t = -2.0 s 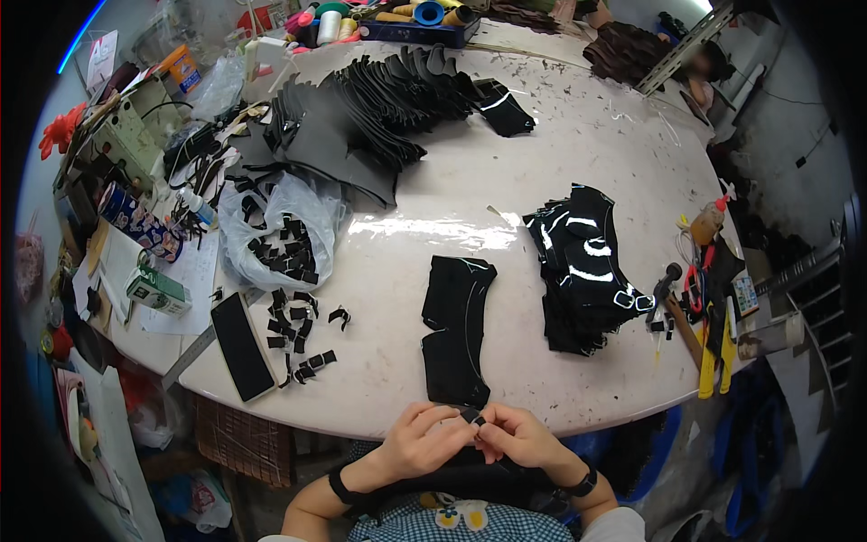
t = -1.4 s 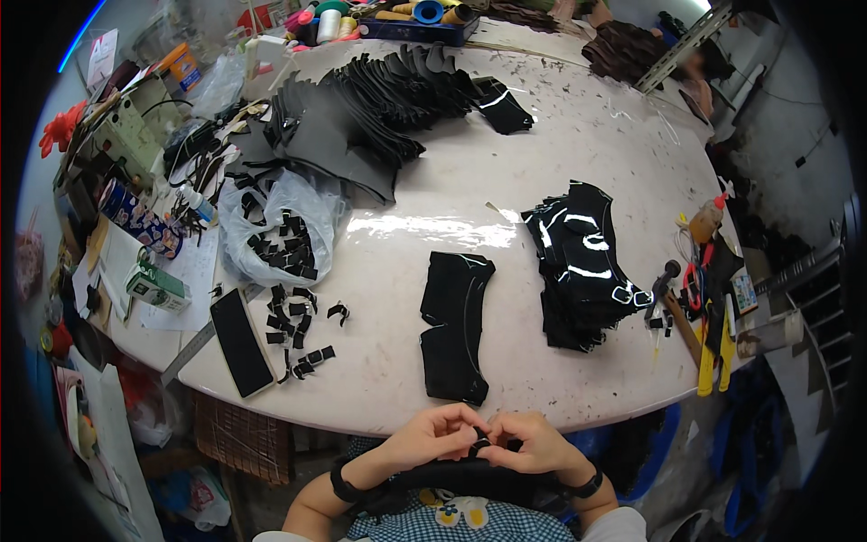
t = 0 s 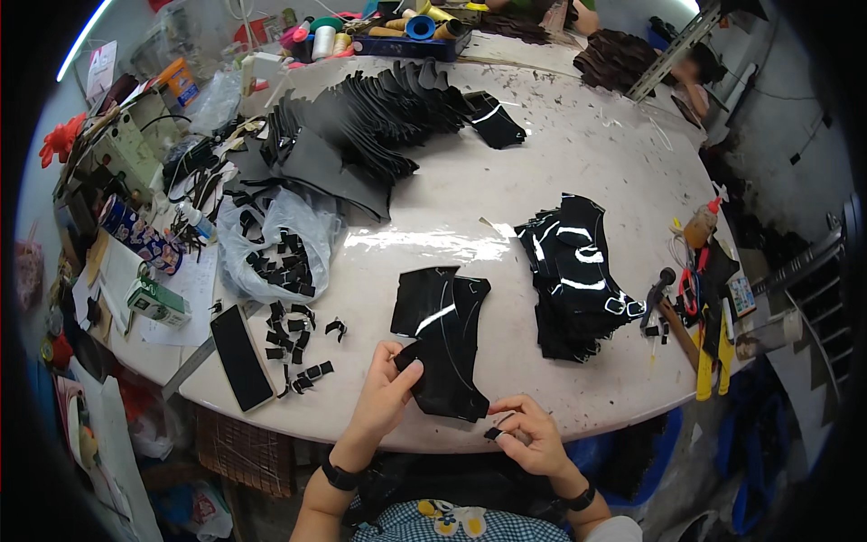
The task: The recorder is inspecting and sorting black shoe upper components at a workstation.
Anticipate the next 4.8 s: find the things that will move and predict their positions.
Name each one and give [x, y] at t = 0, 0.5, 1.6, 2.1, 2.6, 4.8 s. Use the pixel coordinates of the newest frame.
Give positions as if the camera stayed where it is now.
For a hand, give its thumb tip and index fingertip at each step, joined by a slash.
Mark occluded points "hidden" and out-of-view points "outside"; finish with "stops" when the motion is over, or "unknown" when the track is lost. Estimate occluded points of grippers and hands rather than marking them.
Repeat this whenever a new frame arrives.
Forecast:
glossy black shoe upper: [439, 340] [452, 362] [445, 364] [446, 366] [557, 457] [445, 363]
left hand: [422, 364]/[408, 356] [469, 436]/[470, 409] [470, 429]/[471, 415] [472, 430]/[474, 413] [471, 450]/[492, 428] [467, 424]/[468, 404]
right hand: [498, 437]/[498, 435] [494, 439]/[497, 433] [486, 424]/[489, 423] [482, 425]/[489, 413] [484, 434]/[488, 417] [484, 423]/[501, 416]

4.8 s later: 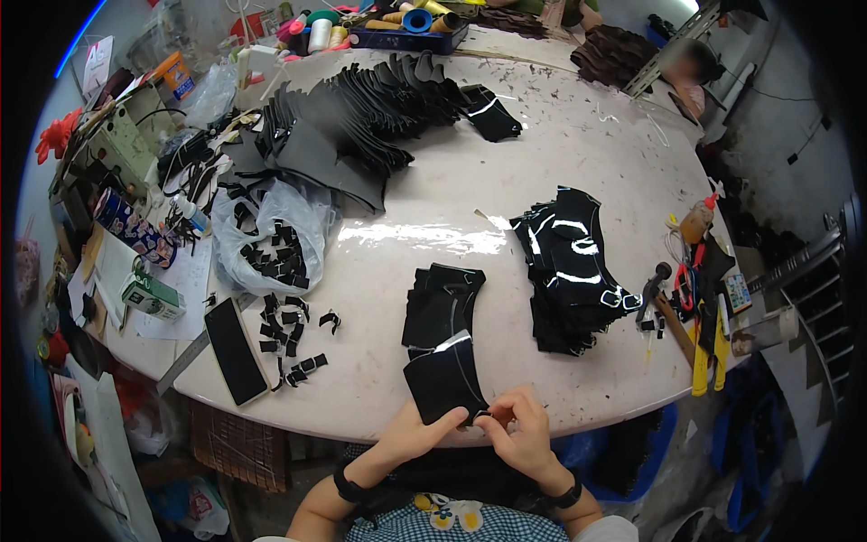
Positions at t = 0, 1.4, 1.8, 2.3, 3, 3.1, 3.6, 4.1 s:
glossy black shoe upper: [440, 355] [575, 252] stops
glossy black shoe upper: [446, 338] [446, 338] [446, 338] [446, 338] [446, 338] [446, 338] [447, 338] [421, 324]
small black strap tab: [329, 320] [329, 320] [329, 319] [453, 417] [474, 428] [476, 429] [487, 429] [481, 423]
left hand: [462, 417]/[463, 397] [447, 426]/[450, 414] [331, 328]/[328, 314] [432, 422]/[439, 412] [462, 432]/[465, 424] [464, 436]/[466, 425] [431, 373]/[417, 340] [423, 378]/[402, 362]
right hand: [480, 417]/[497, 410] [603, 280]/[619, 269] [558, 384]/[565, 374] [484, 428]/[487, 422] [483, 439]/[488, 433] [480, 441]/[485, 434] [492, 429]/[500, 427] [492, 421]/[496, 418]

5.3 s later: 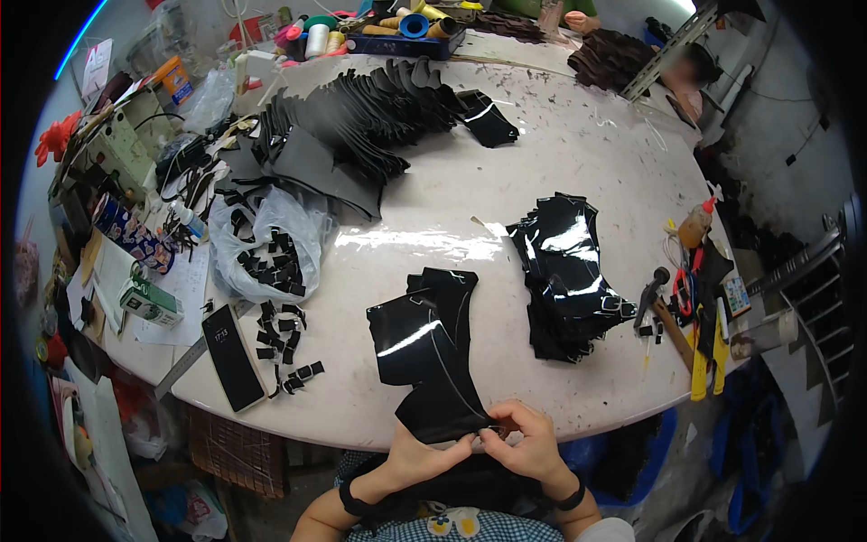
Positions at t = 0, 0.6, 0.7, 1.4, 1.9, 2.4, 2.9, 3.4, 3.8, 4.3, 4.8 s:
glossy black shoe upper: [428, 364] [575, 435] [582, 415] [439, 381] [439, 375] [449, 373] [570, 260] stops
small black strap tab: [312, 370] [312, 370] [312, 370] [312, 370] [312, 370] [312, 370] [312, 370] [314, 366] [401, 409] [456, 433] [453, 430]
left hand: [474, 437]/[474, 415] [478, 455]/[485, 430] [465, 436]/[479, 422] [460, 449]/[474, 420] [461, 430]/[462, 404] [464, 442]/[466, 416] [431, 433]/[432, 419] [315, 375]/[310, 370] [386, 399]/[393, 391] [447, 437]/[446, 414] [453, 446]/[442, 421]
right hand: [482, 431]/[491, 420] [496, 430]/[496, 412] [505, 436]/[498, 421] [485, 434]/[491, 422] [485, 434]/[495, 425] [501, 417]/[500, 402] [606, 289]/[622, 274] [584, 372]/[588, 366] [484, 441]/[486, 436] [481, 440]/[483, 446] [468, 435]/[467, 437]

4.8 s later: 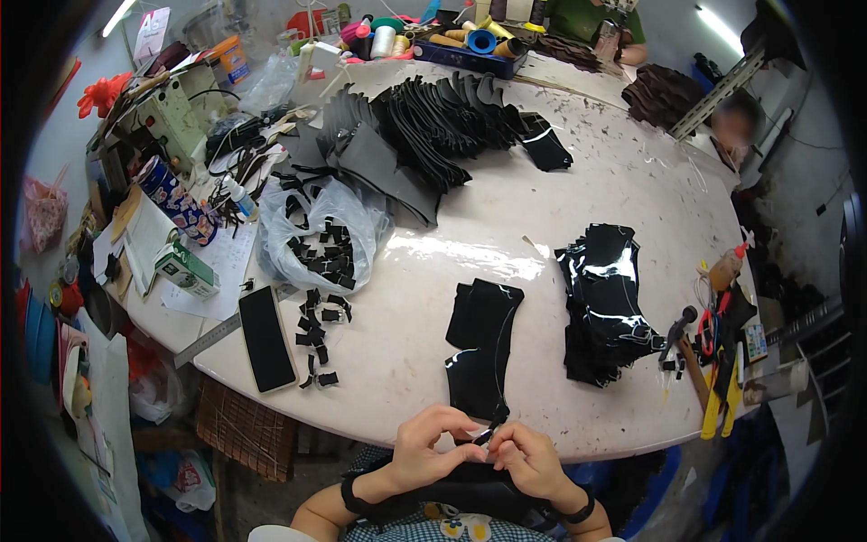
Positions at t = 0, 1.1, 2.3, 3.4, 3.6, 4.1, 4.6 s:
glossy black shoe upper: [482, 350] [482, 350] [469, 350] [473, 378] [473, 379] [475, 381] [582, 447]
small black strap tab: [485, 436] [504, 457] [513, 438] [500, 446] [500, 447] hidden hidden
left hand: [481, 452]/[475, 426] [489, 466]/[501, 445] [455, 387]/[437, 371] [485, 445]/[490, 426] [490, 443]/[492, 427] [492, 448]/[496, 428] [486, 448]/[503, 431]
right hand: [497, 443]/[493, 446] [487, 467]/[504, 463] [515, 441]/[523, 438] [504, 445]/[510, 440] [504, 445]/[511, 440] [505, 440]/[513, 429] [508, 448]/[512, 430]

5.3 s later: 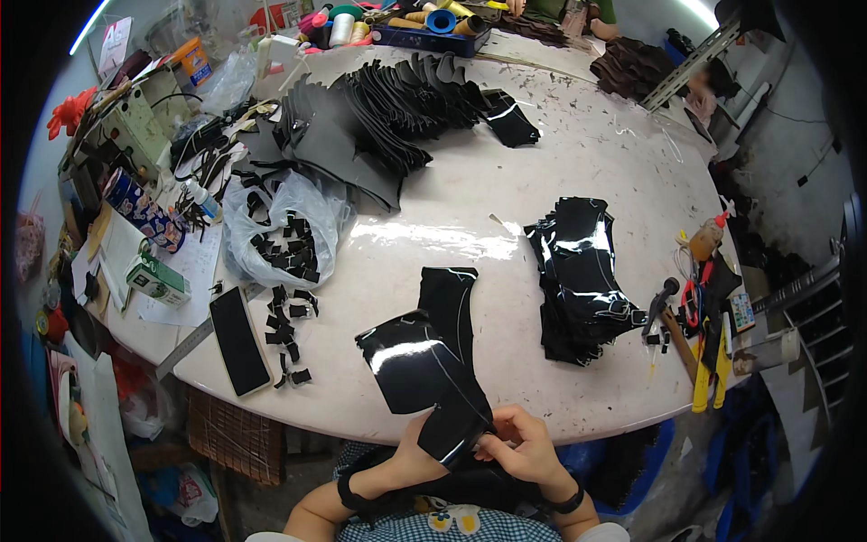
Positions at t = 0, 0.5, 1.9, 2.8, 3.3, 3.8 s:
glossy black shoe upper: [431, 381] [455, 380] [444, 379] [584, 270] [567, 291] [562, 292]
stack of black shoe uppers: [577, 280] [577, 280] [577, 280] [575, 284] [566, 292] [560, 295]
left hand: [474, 445]/[476, 425] [458, 455]/[477, 423] [472, 431]/[473, 407] [480, 469]/[487, 454] [472, 459]/[477, 447] [482, 501]/[505, 480]
right hand: [481, 438]/[479, 421] [487, 431]/[497, 415] [487, 426]/[492, 404] [596, 284]/[608, 286] [579, 310]/[589, 295] [567, 316]/[560, 302]

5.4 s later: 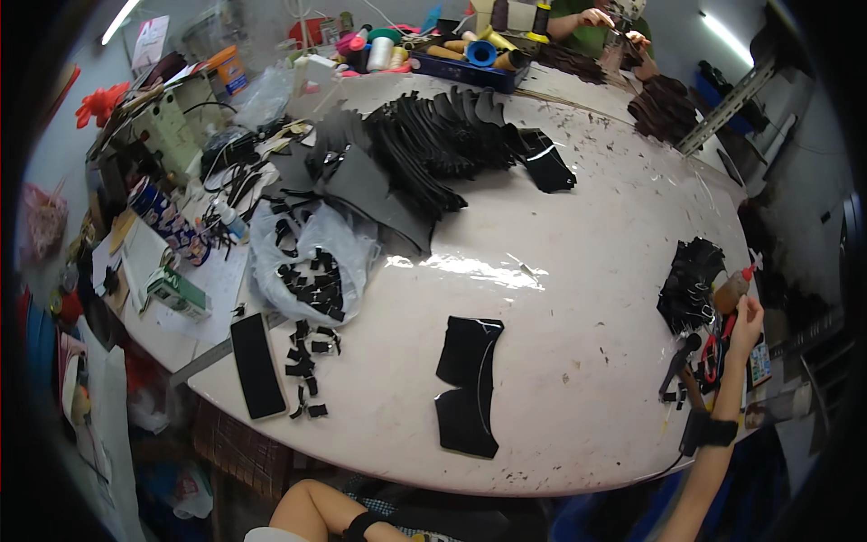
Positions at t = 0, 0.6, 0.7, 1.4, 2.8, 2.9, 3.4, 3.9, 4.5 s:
translucent plastic bag of black tabs: [312, 264] [312, 264] [312, 264] [312, 264] [319, 258] [301, 243] [302, 299] [307, 292] [231, 210]
left hand: outside/[537, 537] outside outside outside [264, 237]/[265, 233] [237, 218]/[243, 211] [240, 237]/[256, 266] [263, 226]/[262, 231] [213, 108]/[228, 109]
right hand: [744, 298]/[746, 297] [591, 414]/[596, 410] [560, 425]/[564, 421] [536, 437]/[539, 435] [549, 424]/[551, 426] stops

